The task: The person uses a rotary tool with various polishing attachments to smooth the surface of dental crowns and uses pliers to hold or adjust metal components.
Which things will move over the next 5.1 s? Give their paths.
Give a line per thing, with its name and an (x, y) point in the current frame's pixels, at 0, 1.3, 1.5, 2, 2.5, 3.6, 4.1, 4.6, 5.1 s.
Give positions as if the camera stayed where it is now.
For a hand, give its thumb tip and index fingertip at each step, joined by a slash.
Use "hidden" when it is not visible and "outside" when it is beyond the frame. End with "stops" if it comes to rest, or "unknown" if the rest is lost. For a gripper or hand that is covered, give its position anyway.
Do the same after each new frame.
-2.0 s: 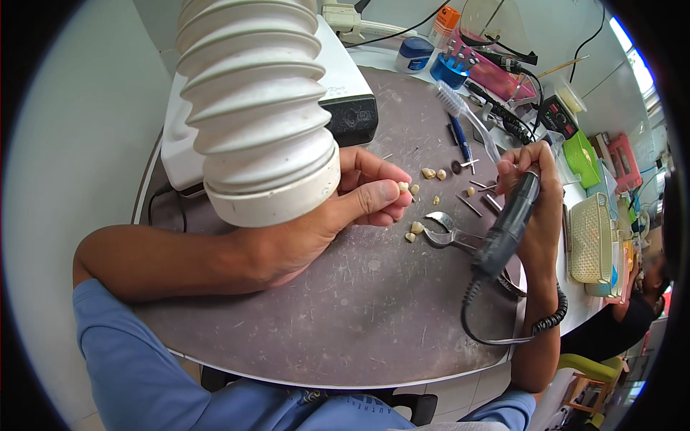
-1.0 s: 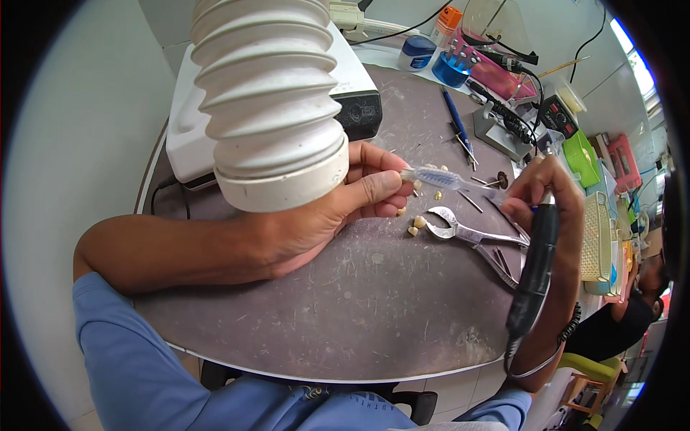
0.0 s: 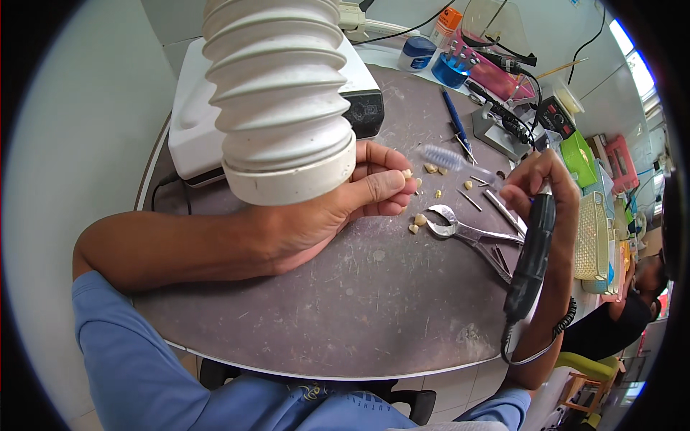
black rotary handpiece: (532, 253) (500, 313) (504, 312) (492, 310) (491, 309) (491, 304) stops
clear and blue toothbrush: (474, 172) (439, 178) stops
ivory dental crown: (406, 173) (430, 214) (428, 216) (426, 216) (426, 214) (426, 212) stops
green-tipped grinding bur: hidden (443, 211) (443, 211) (431, 218) stops
left hand: (404, 177)/(408, 171) (422, 216)/(428, 207) (420, 223)/(427, 213) (420, 220)/(425, 211) (421, 221)/(428, 209) (420, 218)/(427, 208) stops
right hand: (499, 188)/(535, 189) (441, 254)/(480, 234) (440, 254)/(480, 237) (431, 257)/(468, 238) (430, 254)/(465, 236) (430, 252)/(463, 236) (431, 250)/(466, 234) (426, 252)/(459, 237) (429, 253)/(460, 235)

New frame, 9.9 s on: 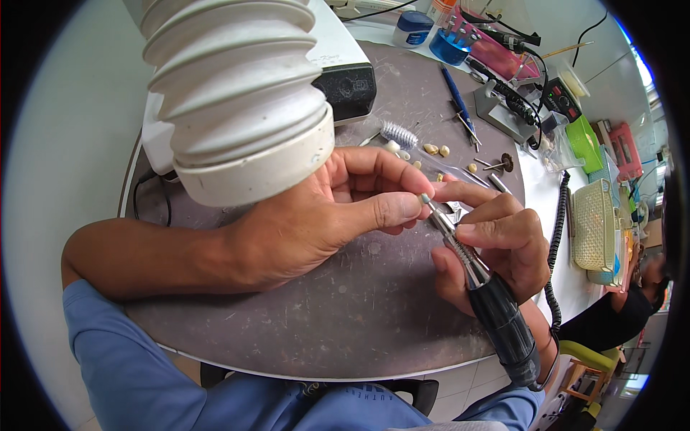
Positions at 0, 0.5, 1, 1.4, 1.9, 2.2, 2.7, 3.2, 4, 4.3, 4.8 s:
black rotary handpiece: (493, 305) (494, 303) (495, 304) (495, 307) (502, 301) (498, 304) (493, 303) (545, 265) (579, 287) (584, 355) (579, 389)
ivory dental crown: (423, 199) (422, 198) (426, 200) (426, 201) (424, 195) (422, 196) (422, 197) (422, 200) hidden hidden (383, 209)
green-tipped grinding bur: (429, 202) (429, 200) (435, 199) (432, 204) (436, 200) (434, 201) (428, 202) (482, 165) (535, 383) outside (607, 372)
left hand: (418, 205)/(427, 191) (418, 204)/(427, 192) (423, 203)/(427, 193) (421, 209)/(425, 196) (421, 200)/(426, 187) (416, 200)/(423, 189) (417, 206)/(426, 189) (418, 208)/(422, 192) (401, 239)/(413, 232) (382, 203)/(391, 192) (445, 363)/(504, 347)

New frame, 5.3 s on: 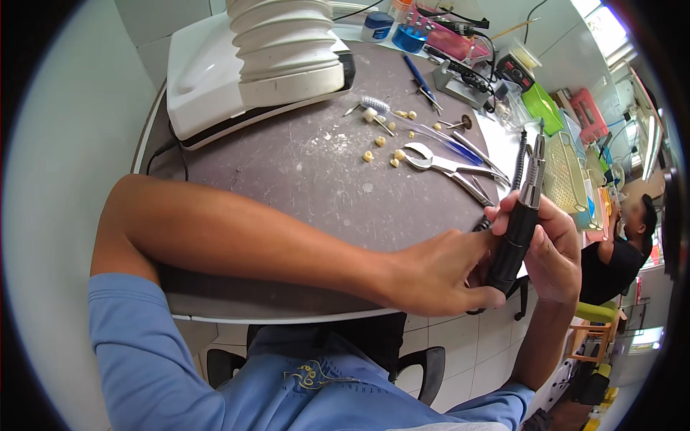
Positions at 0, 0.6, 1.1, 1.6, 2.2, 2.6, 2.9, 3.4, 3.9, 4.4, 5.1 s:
black rotary handpiece: (517, 232) (499, 200) (489, 196) (490, 200) (489, 203) (490, 201) (487, 197) (475, 168) (521, 118) (515, 105) (464, 164)
ivory dental crown: (368, 156) (368, 156) (368, 156) (368, 156) (368, 156) (368, 156) (368, 156) (368, 156) hidden hidden (397, 148)
green-tipped grinding bur: (541, 127) (489, 114) (447, 105) (412, 99) stops
dark disc attachment on mandrel: hidden hidden hidden hidden (470, 88) (471, 95) (465, 107) (438, 75) (548, 32) (490, 42) (441, 161)
left hand: (496, 298)/(494, 271) (508, 271)/(496, 247) (509, 263)/(500, 252) (505, 270)/(496, 249) (504, 275)/(489, 259) (504, 275)/(488, 256) (504, 269)/(490, 253) (500, 238)/(483, 213) (448, 189)/(453, 165) (367, 155)/(379, 147) (395, 156)/(404, 147)
right hand: (543, 232)/(505, 198) (499, 129)/(478, 132) (437, 90)/(443, 97) (462, 89)/(457, 65) (472, 98)/(465, 74) (473, 101)/(465, 84) (473, 103)/(462, 101) (464, 180)/(484, 171) (554, 99)/(513, 94) (502, 95)/(502, 78) (411, 178)/(467, 169)

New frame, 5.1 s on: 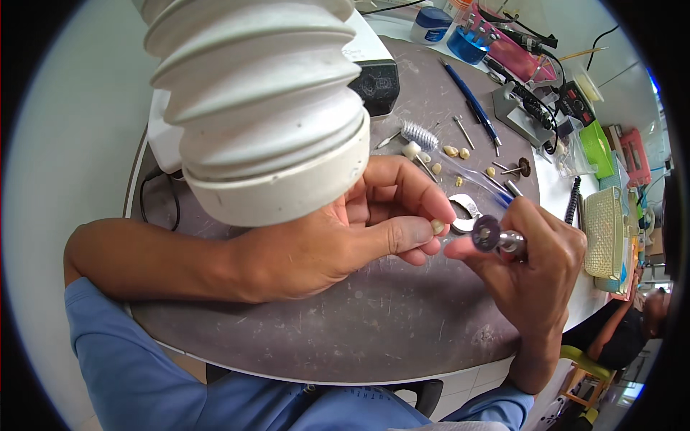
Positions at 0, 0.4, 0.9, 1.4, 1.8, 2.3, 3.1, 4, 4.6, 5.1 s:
black rotary handpiece: (513, 244) (500, 243) (503, 239) (503, 239) (501, 239) (495, 241) (491, 246) stops
dark disc attachment on mandrel: (486, 233) (471, 232) (472, 227) (474, 229) (470, 229) (465, 232) (459, 240) stops
left hand: (431, 233)/(446, 217) (427, 239)/(443, 222) (429, 236)/(443, 217) (430, 234)/(441, 218) (430, 237)/(441, 218) (432, 242)/(437, 219) (426, 250)/(419, 230) stops
right hand: (445, 249)/(515, 247) (435, 253)/(503, 245) (445, 234)/(503, 239) (452, 230)/(501, 238) (450, 230)/(498, 238) (427, 259)/(499, 240) (434, 252)/(496, 250) stops

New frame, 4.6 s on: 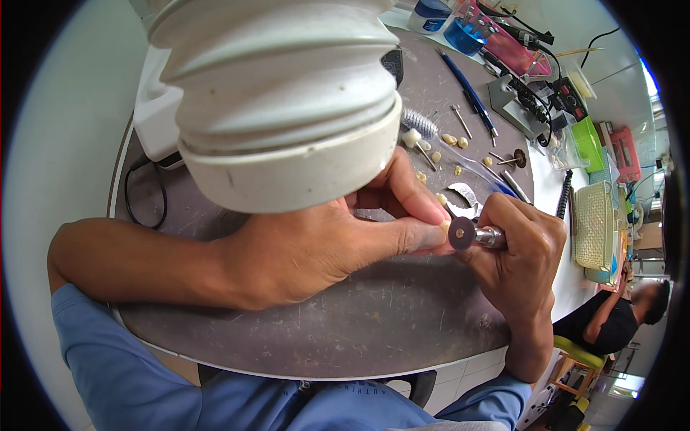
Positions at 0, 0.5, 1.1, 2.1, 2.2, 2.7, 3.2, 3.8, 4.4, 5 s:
left hand: (431, 240)/(427, 223) (427, 241)/(424, 224) (438, 225)/(443, 207) (437, 231)/(441, 212) (437, 229)/(442, 210) (437, 232)/(440, 217) (441, 233)/(443, 215) (439, 233)/(443, 218) (441, 229)/(445, 211) (440, 225)/(448, 210)

